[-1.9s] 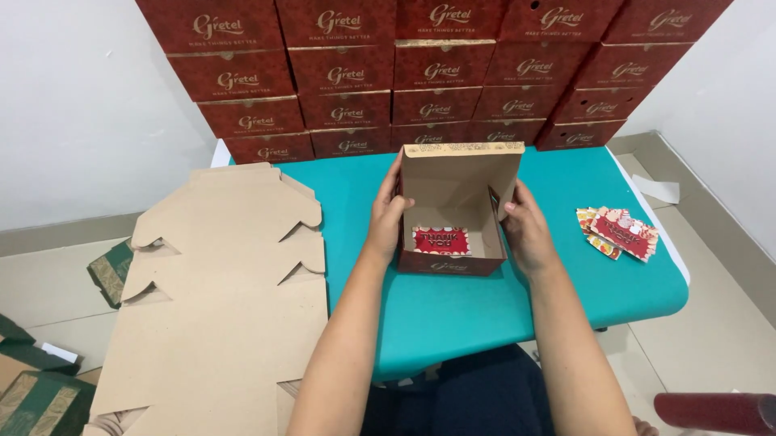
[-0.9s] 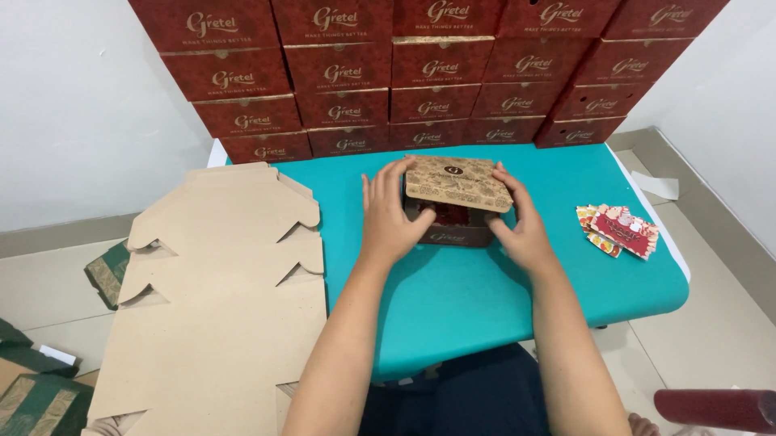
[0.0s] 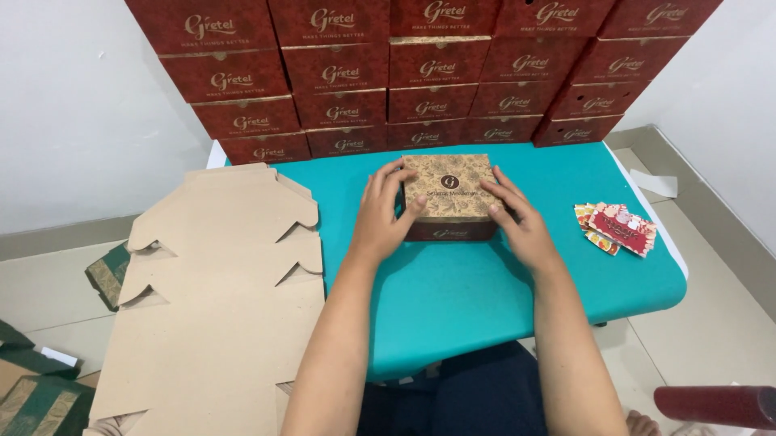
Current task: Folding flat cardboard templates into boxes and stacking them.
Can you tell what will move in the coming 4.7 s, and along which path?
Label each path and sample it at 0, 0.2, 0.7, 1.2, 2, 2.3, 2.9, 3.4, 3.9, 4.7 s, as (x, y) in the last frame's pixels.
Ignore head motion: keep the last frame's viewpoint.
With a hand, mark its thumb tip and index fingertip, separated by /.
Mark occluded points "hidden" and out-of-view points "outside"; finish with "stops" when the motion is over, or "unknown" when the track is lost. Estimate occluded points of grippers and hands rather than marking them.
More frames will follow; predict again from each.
red Gretel box with tan patterned lid: (449, 197) (448, 196) (449, 186) (257, 100) outside outside hidden hidden hidden hidden
die-cut cardboard box template, tan and red: (215, 309) (215, 309) (215, 309) (215, 309) (215, 309) (215, 309) (170, 349) (352, 288) (426, 260) (436, 259)
left hand: (428, 195)/(416, 176) (426, 197)/(412, 158) (420, 184)/(395, 167) (245, 182)/(177, 97) (123, 0)/outside (170, 236)/(161, 199) outside/(131, 383) (333, 371)/(339, 339) (415, 324)/(418, 281) (453, 383)/(442, 321)
right hand: (490, 207)/(482, 182) (491, 206)/(489, 177) (469, 225)/(494, 175) (329, 153)/(321, 85) outside (237, 239)/(227, 217) (224, 389)/(228, 383) (460, 347)/(442, 326) (477, 317)/(477, 273) (484, 345)/(477, 317)

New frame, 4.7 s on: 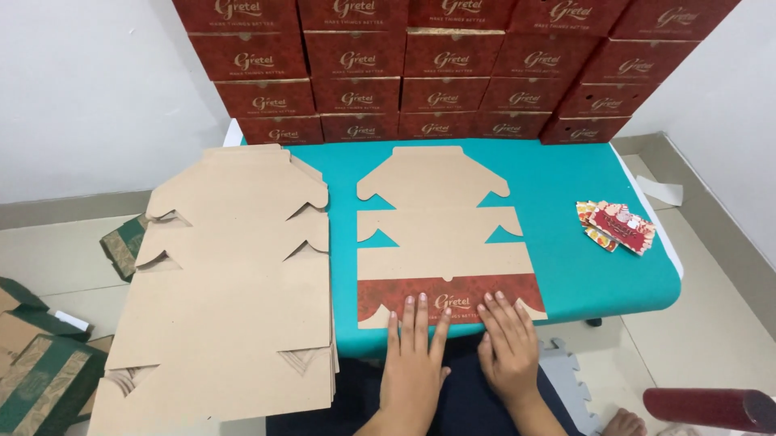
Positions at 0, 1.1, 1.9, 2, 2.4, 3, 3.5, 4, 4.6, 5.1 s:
die-cut cardboard box template, tan and red: (444, 248) (442, 260) (443, 242) (443, 242) (443, 243) (444, 249) (456, 268) (453, 249) (451, 237) (452, 237)
left hand: (452, 370)/(445, 309) (472, 413)/(484, 360) (460, 340)/(431, 277) (459, 341)/(431, 277) (448, 340)/(423, 279) (428, 309)/(382, 263) (417, 328)/(383, 283) (477, 350)/(449, 283) (470, 338)/(444, 280) (456, 339)/(419, 289)
right hand: (486, 334)/(481, 306) (515, 297)/(510, 286) (466, 265)/(460, 243) (458, 285)/(455, 262) (471, 305)/(466, 284) (490, 297)/(522, 249) (522, 301)/(541, 284) (513, 264)/(537, 244) (463, 304)/(459, 283) (513, 296)/(512, 284)

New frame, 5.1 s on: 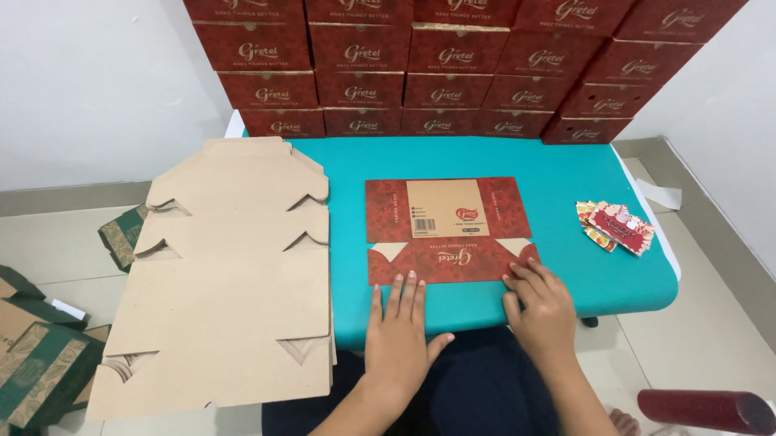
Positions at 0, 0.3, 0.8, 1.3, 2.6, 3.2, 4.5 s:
die-cut cardboard box template, tan and red: (450, 233) (449, 231) (449, 229) (449, 226) (429, 235) stops
left hand: (452, 334)/(416, 283) (447, 340)/(418, 281) (447, 344)/(417, 280) (448, 347)/(418, 280) (336, 288)/(335, 266) (347, 273)/(342, 272) (352, 298)/(351, 265)
right hand: (510, 291)/(509, 279) (534, 227)/(541, 219) (517, 197)/(531, 192) (526, 188)/(535, 180) (403, 322)/(407, 288) (357, 295)/(353, 272) (408, 314)/(413, 281)

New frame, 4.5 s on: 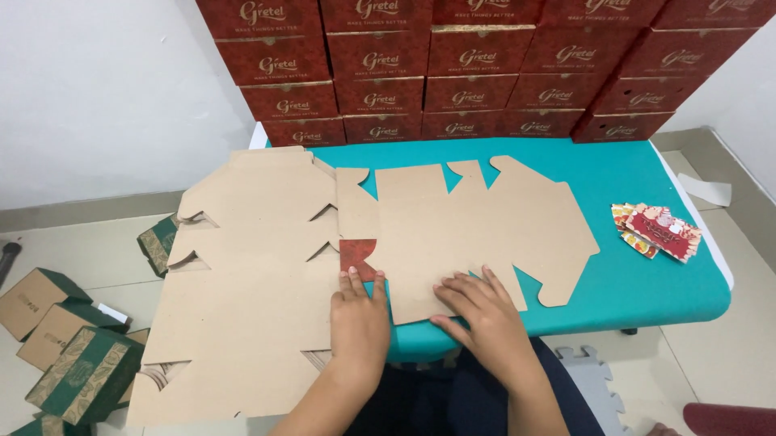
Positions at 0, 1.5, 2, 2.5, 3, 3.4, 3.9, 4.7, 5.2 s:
left hand: (375, 304)/(374, 270) (404, 303)/(387, 269) (413, 305)/(383, 272) (468, 295)/(458, 261) (468, 298)/(458, 267) (469, 300)/(459, 266) (468, 299)/(461, 277) (472, 304)/(469, 276) (473, 307)/(470, 277)
right hand: (432, 322)/(437, 288) (466, 280)/(462, 270) (473, 284)/(470, 270) (484, 320)/(502, 268) (515, 309)/(532, 303) (497, 330)/(507, 287) (500, 309)/(504, 291) (485, 296)/(486, 284) (505, 289)/(505, 276)

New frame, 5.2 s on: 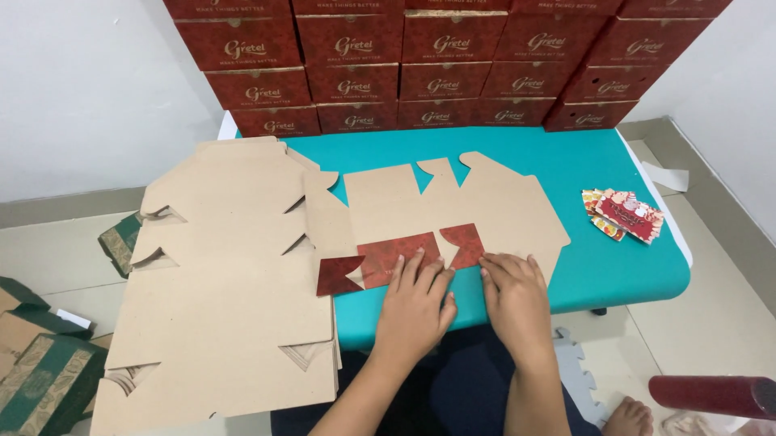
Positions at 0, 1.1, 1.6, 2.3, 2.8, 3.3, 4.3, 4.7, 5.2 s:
die-cut cardboard box template, tan and red: (432, 225) (429, 232) (426, 232) (429, 230) (427, 230) (424, 229) (440, 242) (431, 235) (447, 239)
left hand: (451, 295)/(448, 266) (461, 299)/(450, 277) (499, 304)/(468, 265) (509, 312)/(490, 261) (508, 312)/(488, 262) (509, 312)/(489, 262) (465, 306)/(471, 295) (409, 290)/(410, 284) (330, 283)/(320, 256)
right hand: (483, 276)/(482, 263) (515, 262)/(526, 253) (505, 282)/(492, 271) (521, 274)/(517, 262) (534, 262)/(533, 252) (522, 239)/(526, 225) (545, 254)/(529, 240) (534, 323)/(512, 268) (430, 332)/(414, 297)

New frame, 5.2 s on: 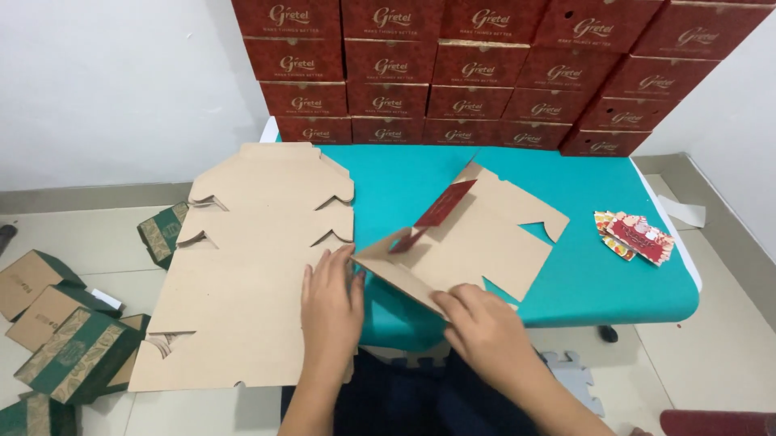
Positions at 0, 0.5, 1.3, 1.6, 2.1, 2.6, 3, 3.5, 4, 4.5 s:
die-cut cardboard box template, tan and red: (470, 242) (451, 243) (455, 253) stops
left hand: (361, 273)/(354, 249) (341, 273)/(329, 247) (370, 297)/(338, 268) (375, 300)/(337, 267) (406, 316)/(392, 264) (409, 306)/(402, 274) (410, 312)/(406, 279) (424, 315)/(406, 281) (421, 300)/(414, 276) (423, 301)/(412, 283)
right hand: (448, 328)/(436, 292) (379, 302)/(373, 286) (371, 299)/(362, 271) (391, 297)/(387, 273) (413, 297)/(406, 276) (431, 332)/(433, 287) (438, 326)/(436, 291) (453, 280)/(458, 268) (441, 302)/(431, 278) (436, 301)/(428, 283)

